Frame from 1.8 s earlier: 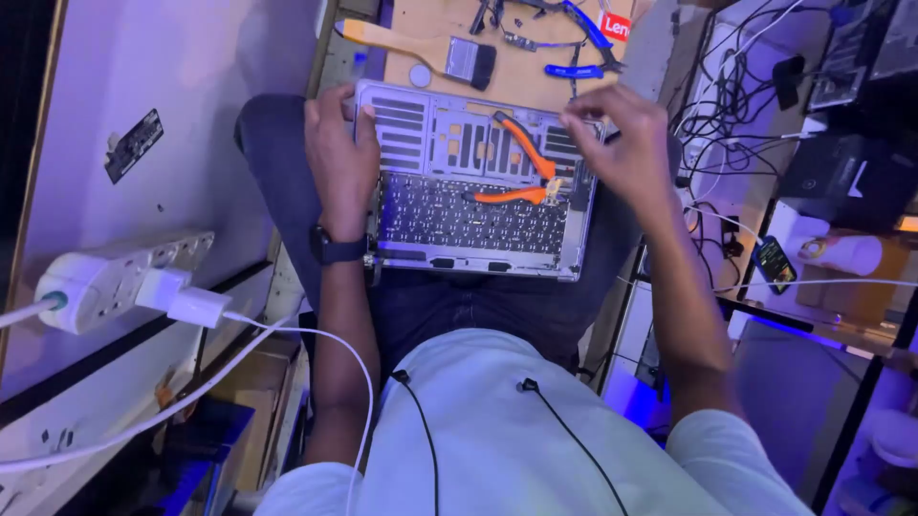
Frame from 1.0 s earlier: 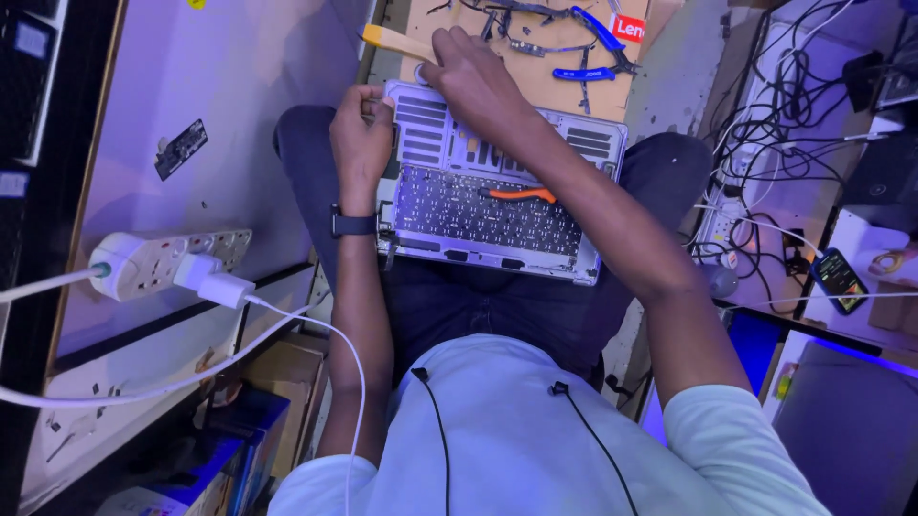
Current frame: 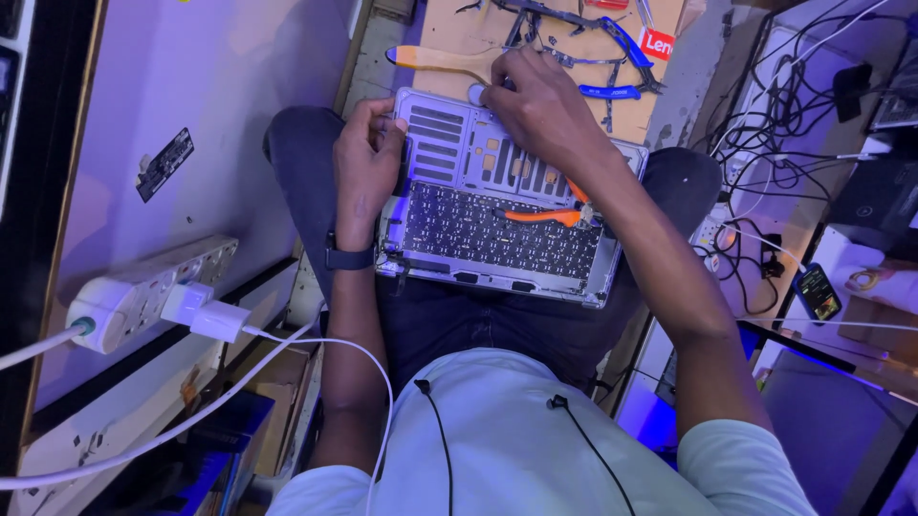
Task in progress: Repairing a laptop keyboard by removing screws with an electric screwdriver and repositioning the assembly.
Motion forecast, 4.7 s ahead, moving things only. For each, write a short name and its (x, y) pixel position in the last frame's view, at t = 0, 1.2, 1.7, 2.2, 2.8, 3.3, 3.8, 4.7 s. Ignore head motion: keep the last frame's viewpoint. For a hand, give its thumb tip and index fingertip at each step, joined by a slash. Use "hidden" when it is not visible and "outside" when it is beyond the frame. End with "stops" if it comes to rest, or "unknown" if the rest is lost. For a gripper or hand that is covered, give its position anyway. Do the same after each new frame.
orange-handled pliers: (559, 211) (559, 211) (559, 211) (559, 211) (559, 211) (559, 211) (559, 211) (603, 238)
small round white container: (478, 93) (528, 76) (563, 98) (586, 128) (583, 89) (622, 33) hidden hidden
left hand: (397, 129)/(396, 106) (410, 10)/(405, 15) (452, 25)/(448, 12) (540, 134)/(549, 116) (453, 79)/(446, 37) (449, 62)/(445, 31) (424, 134)/(405, 104) (384, 189)/(384, 165)
right hand: (487, 97)/(487, 96) (537, 102)/(539, 58) (549, 120)/(564, 62) (554, 137)/(565, 103) (569, 98)/(573, 84) (611, 52)/(617, 39) (582, 165)/(597, 145) (586, 238)/(603, 211)

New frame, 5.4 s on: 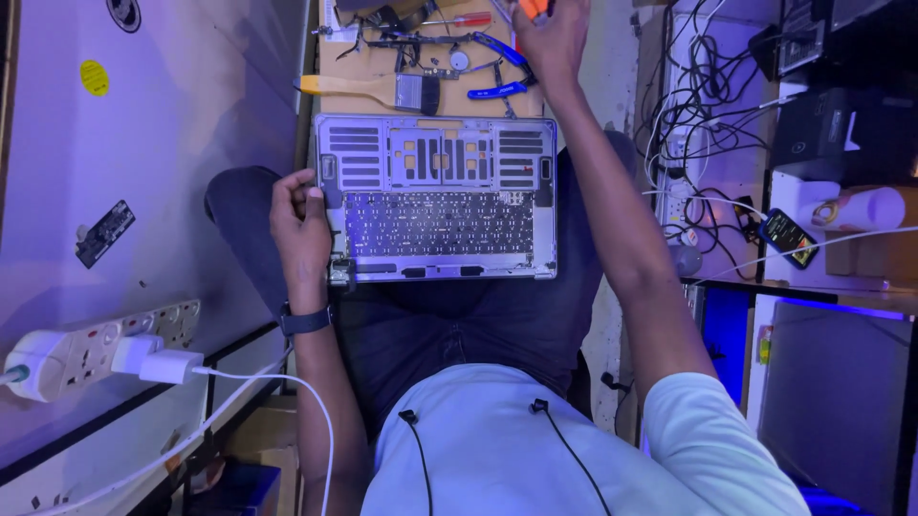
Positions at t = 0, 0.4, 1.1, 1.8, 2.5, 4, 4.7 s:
silver laptop top case with keyboard: (438, 198) (428, 201) (392, 165) (415, 204) stops
orange-handled pliers: (532, 9) (632, 26) (632, 26) (632, 26) (632, 26) hidden hidden
electric screwdriver with white cable: hidden hidden hidden (741, 286) (708, 293) (589, 240) (483, 186)
left hand: (315, 197)/(311, 175) (332, 202)/(310, 185) (339, 166)/(333, 159) (668, 258)/(677, 233) (673, 285)/(684, 262) (550, 242)/(568, 223) (382, 257)/(374, 250)
right hand: (519, 8)/outside (614, 120)/(618, 113) outside (766, 334)/(782, 324) (735, 327)/(743, 309) (704, 306)/(690, 295) (480, 184)/(488, 168)

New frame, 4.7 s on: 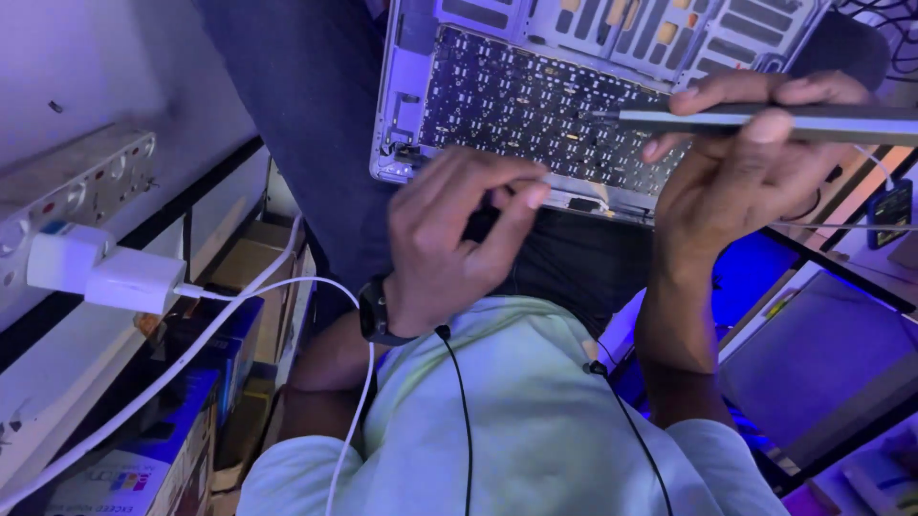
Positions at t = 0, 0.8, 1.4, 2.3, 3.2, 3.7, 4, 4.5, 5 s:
silver laptop top case with keyboard: (574, 86) (539, 97) (541, 101) (531, 107) (514, 102) (511, 84) (529, 78) (542, 92) (529, 87)
electric screwdriver with white cable: (775, 123) (617, 35) (611, 30) (599, 55) (586, 19) (542, 7) (542, 11) (673, 34) (718, 58)
left hand: (543, 189)/(538, 176) (487, 99)/(440, 44) (489, 102)/(439, 40) (490, 97)/(429, 36) (433, 58)/(381, 24) (404, 59)/(367, 15) (412, 63)/(382, 15) (418, 68)/(387, 23) (417, 66)/(388, 26)
right hand: (781, 121)/(801, 90) (587, 49)/outside (582, 52)/outside (540, 55)/(544, 5) (547, 35)/outside (506, 29)/outside (497, 30)/outside (589, 54)/(646, 14) (629, 75)/(689, 34)

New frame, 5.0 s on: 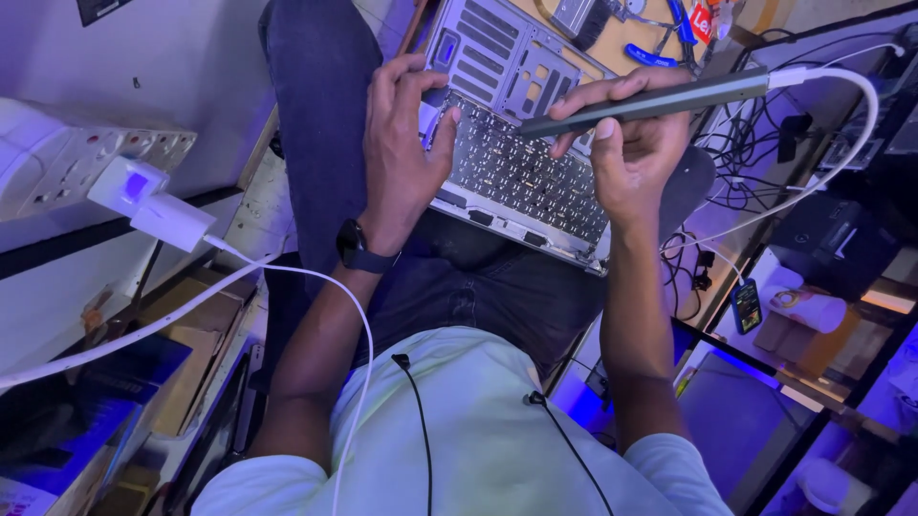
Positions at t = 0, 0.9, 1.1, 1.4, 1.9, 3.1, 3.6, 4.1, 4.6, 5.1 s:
silver laptop top case with keyboard: (524, 140) (552, 137) (559, 133) (573, 130) (549, 141) (581, 122) (572, 125) (592, 107) (578, 119) (566, 110)
electric screwdriver with white cable: (645, 106) (789, 197) (858, 248) (884, 273) (811, 281) (775, 235) (752, 223) (745, 215) (777, 220) (768, 205)
left hand: (452, 115)/(442, 83) (463, 116)/(453, 84) (467, 117)/(458, 71) (485, 110)/(479, 62) (458, 129)/(437, 98) (614, 172)/(604, 123) (602, 178)/(582, 134) (621, 160)/(619, 114) (502, 137)/(490, 108) (483, 129)/(462, 80)
right hand: (600, 112)/(631, 95) (791, 196)/(804, 183) (855, 242)/(873, 234) (888, 262)/(897, 255) (826, 304)/(837, 293) (775, 231)/(778, 226) (741, 221)/(757, 213) (748, 216)/(752, 209) (775, 218)/(787, 207) (747, 202)/(769, 192)

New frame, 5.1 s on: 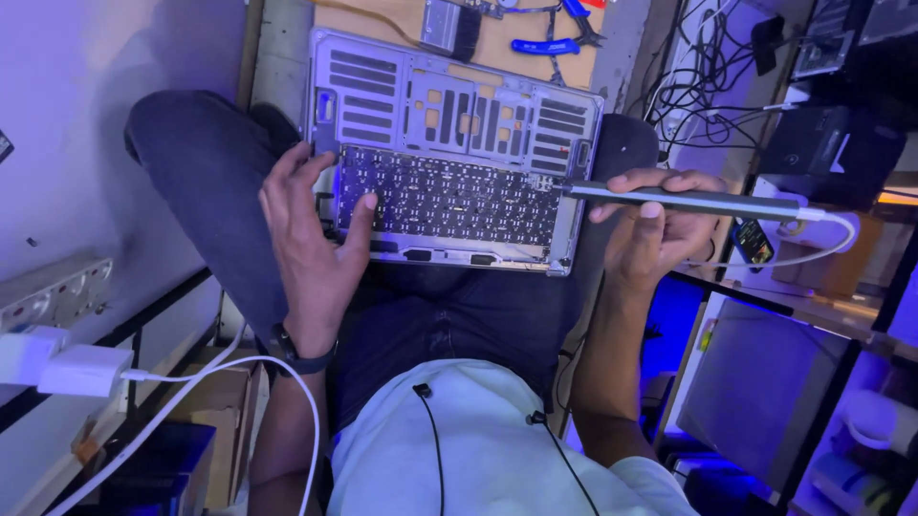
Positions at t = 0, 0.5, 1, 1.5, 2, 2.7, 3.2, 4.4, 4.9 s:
silver laptop top case with keyboard: (452, 155) (432, 157) (417, 170) (410, 172) (407, 175) (404, 177) (401, 181) (409, 191) (404, 200)
electric screwdriver with white cable: (681, 201) (512, 158) (429, 136) (419, 137) (409, 149) (405, 142) (416, 135) (457, 112) (441, 112)
left hand: (374, 195)/(334, 159) (376, 189)/(334, 146) (384, 192)/(333, 142) (383, 193)/(336, 145) (383, 189)/(333, 144) (382, 189)/(329, 143) (379, 189)/(327, 147) (375, 185)/(315, 151) (358, 175)/(328, 162)
right hand: (658, 203)/(682, 184) (461, 166)/(486, 142) (389, 147)/(399, 126) (385, 147)/(388, 122) (379, 155)/(373, 134) (371, 148)/(360, 130) (384, 141)/(371, 124) (420, 147)/(409, 143) (404, 144)/(393, 146)

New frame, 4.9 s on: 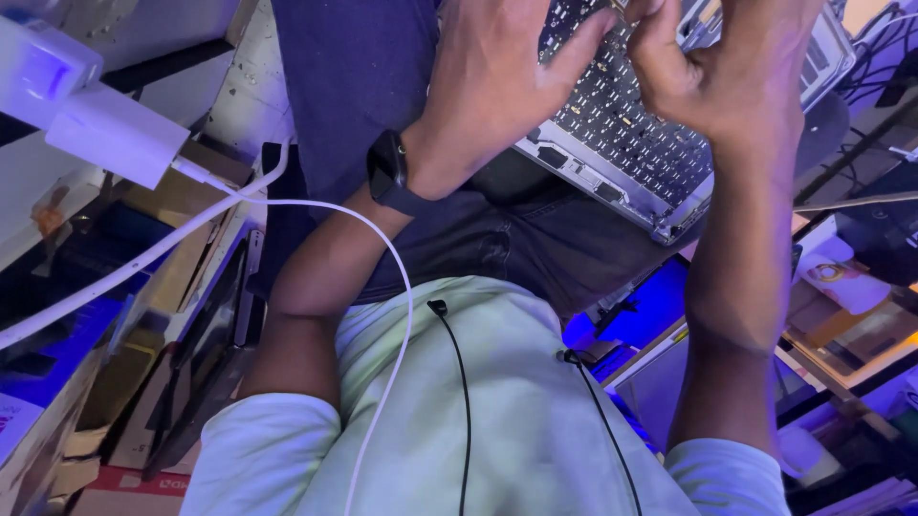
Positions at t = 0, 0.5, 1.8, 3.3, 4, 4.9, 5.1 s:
silver laptop top case with keyboard: (638, 86) hidden (620, 37) (622, 34) (630, 35) (661, 57) (652, 57)
electric screwdriver with white cable: outside outside outside outside outside (844, 20) (819, 13)
right hand: (666, 7)/(655, 3) outside outside outside outside (742, 7)/outside outside

